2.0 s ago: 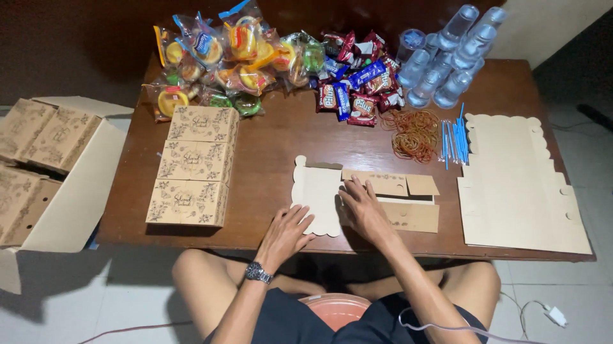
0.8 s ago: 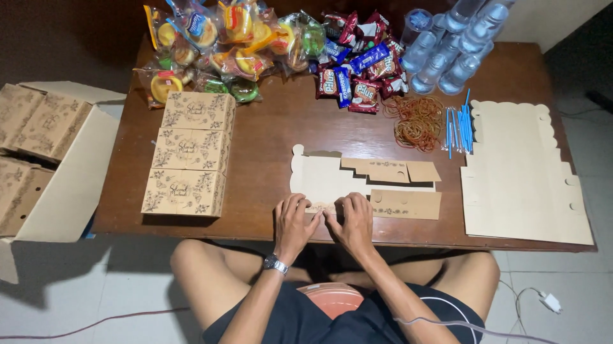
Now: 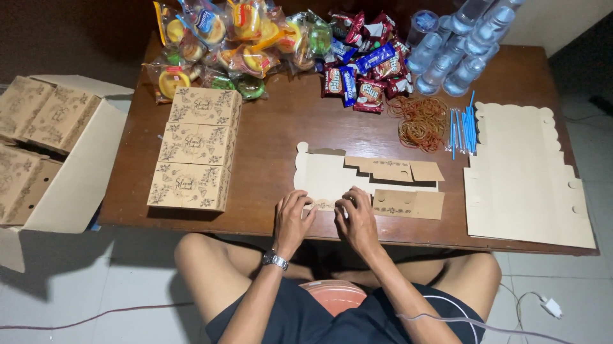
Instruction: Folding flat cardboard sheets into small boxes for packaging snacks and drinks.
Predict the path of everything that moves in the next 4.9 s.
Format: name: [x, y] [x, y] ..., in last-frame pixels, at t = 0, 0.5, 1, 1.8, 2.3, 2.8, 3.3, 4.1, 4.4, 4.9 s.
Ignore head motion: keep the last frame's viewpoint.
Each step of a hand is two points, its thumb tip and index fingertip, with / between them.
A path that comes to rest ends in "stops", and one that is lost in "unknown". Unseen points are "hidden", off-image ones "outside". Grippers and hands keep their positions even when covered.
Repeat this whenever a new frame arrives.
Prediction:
left hand: [315, 210]/[312, 203] [302, 225]/[298, 203] [309, 225]/[305, 204] [304, 210]/[306, 196] [302, 211]/[306, 193] [307, 209]/[312, 193] [332, 164]/[334, 147] [324, 171]/[324, 156] [310, 172]/[307, 157] [330, 170]/[329, 158]
right hand: [338, 209]/[338, 204] [325, 217]/[322, 204] [323, 216]/[324, 202] [320, 211]/[324, 203] [319, 209]/[324, 204] [320, 209]/[324, 204] [320, 209]/[324, 206] [321, 207]/[328, 206] [322, 206]/[326, 205] [321, 208]/[324, 201]

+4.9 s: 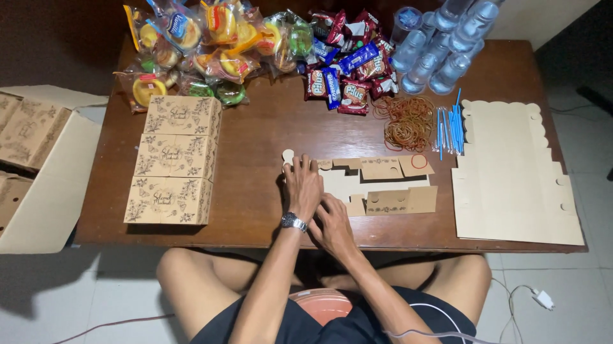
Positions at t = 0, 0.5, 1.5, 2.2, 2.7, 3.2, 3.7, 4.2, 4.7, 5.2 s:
left hand: [315, 178]/[314, 166] [299, 167]/[296, 149] [288, 176]/[290, 163] [289, 193]/[281, 181] [290, 217]/[284, 203] [297, 226]/[292, 205] [308, 187]/[302, 167] [300, 227]/[293, 205] [302, 229]/[307, 207] [300, 198]/[304, 183]
right hand: [307, 218]/[310, 210] [306, 217]/[311, 214] [306, 217]/[310, 213] [305, 218]/[309, 213] [300, 226]/[313, 228] [316, 235]/[320, 234] [318, 241]/[319, 237] [316, 244]/[319, 233] [320, 248]/[305, 218] [316, 245]/[307, 226]

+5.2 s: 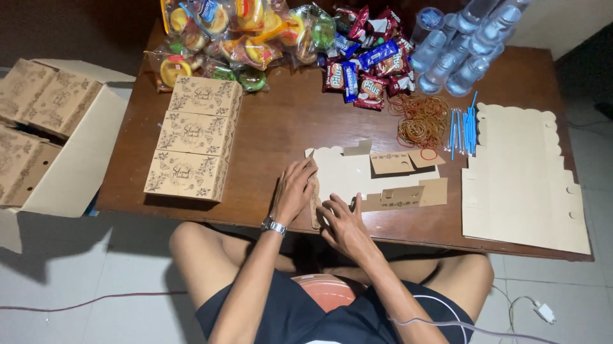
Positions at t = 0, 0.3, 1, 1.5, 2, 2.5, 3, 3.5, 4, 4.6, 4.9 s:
left hand: [311, 183]/[316, 168] [312, 178]/[317, 153] [322, 150]/[315, 144] [320, 145]/[316, 146] [326, 156]/[324, 143] [313, 167]/[314, 155] [313, 178]/[312, 167] [314, 221]/[313, 209] [313, 178]/[311, 171] [303, 209]/[311, 193] [319, 238]/[316, 216]

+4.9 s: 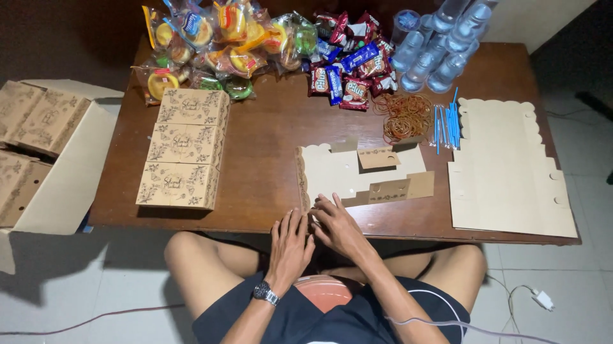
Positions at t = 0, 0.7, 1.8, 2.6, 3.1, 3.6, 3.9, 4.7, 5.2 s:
scalloped kraft cardboard box blank: [361, 176] [324, 176] [328, 175] [330, 173] [332, 175] [332, 172] [331, 170] stops
left hand: [311, 238]/[307, 217] [268, 192]/[264, 176] [335, 203]/[316, 175] [322, 215]/[316, 191] [325, 246]/[305, 191] [319, 211]/[298, 189] [315, 198]/[296, 197] [309, 196]/[298, 194] [302, 201]/[300, 192]
right hand: [312, 226]/[309, 215] [367, 203]/[373, 200] [378, 196]/[366, 197] [359, 194]/[352, 183] [386, 197]/[380, 181] [370, 214]/[376, 188] [367, 202]/[374, 192] [313, 192]/[315, 190] [310, 192]/[308, 197]

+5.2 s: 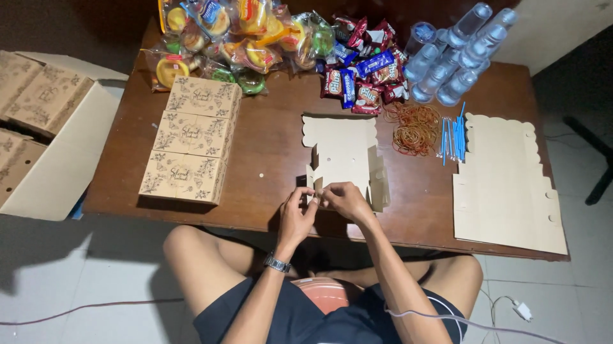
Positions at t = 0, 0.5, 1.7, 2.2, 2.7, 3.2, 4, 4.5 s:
left hand: [314, 202]/[313, 194] [311, 201]/[302, 191] [316, 200]/[304, 193] [314, 200]/[306, 193] [317, 202]/[304, 194] [315, 197]/[309, 195] [373, 212]/[367, 206] [371, 208]/[372, 200]
right hand: [322, 193]/[319, 198] [320, 194]/[318, 200] [315, 200]/[315, 198] [316, 199]/[315, 195] [318, 199]/[314, 193] [320, 201]/[311, 192] [374, 203]/[373, 202] [376, 201]/[372, 204]

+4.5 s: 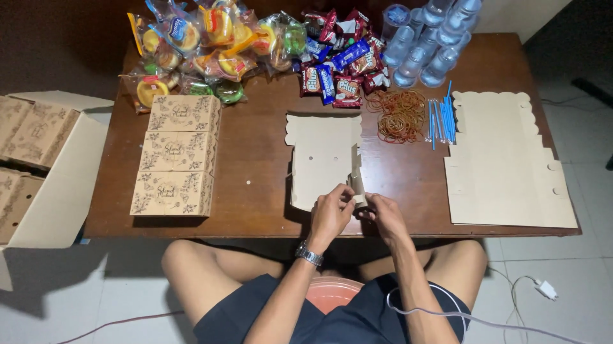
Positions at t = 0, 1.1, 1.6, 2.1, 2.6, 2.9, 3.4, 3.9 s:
left hand: [354, 204]/[355, 196] [356, 204]/[356, 191] [348, 203]/[356, 188] [350, 202]/[348, 186] [294, 177]/[281, 166] [287, 181]/[284, 163] [291, 180]/[292, 159] [299, 182]/[300, 160]
right hand: [365, 195]/[361, 199] [355, 199]/[356, 199] [358, 197]/[357, 200] [352, 197]/[354, 198] [343, 182]/[354, 164] [354, 182]/[365, 163] [352, 179]/[368, 166] [352, 181]/[346, 162]

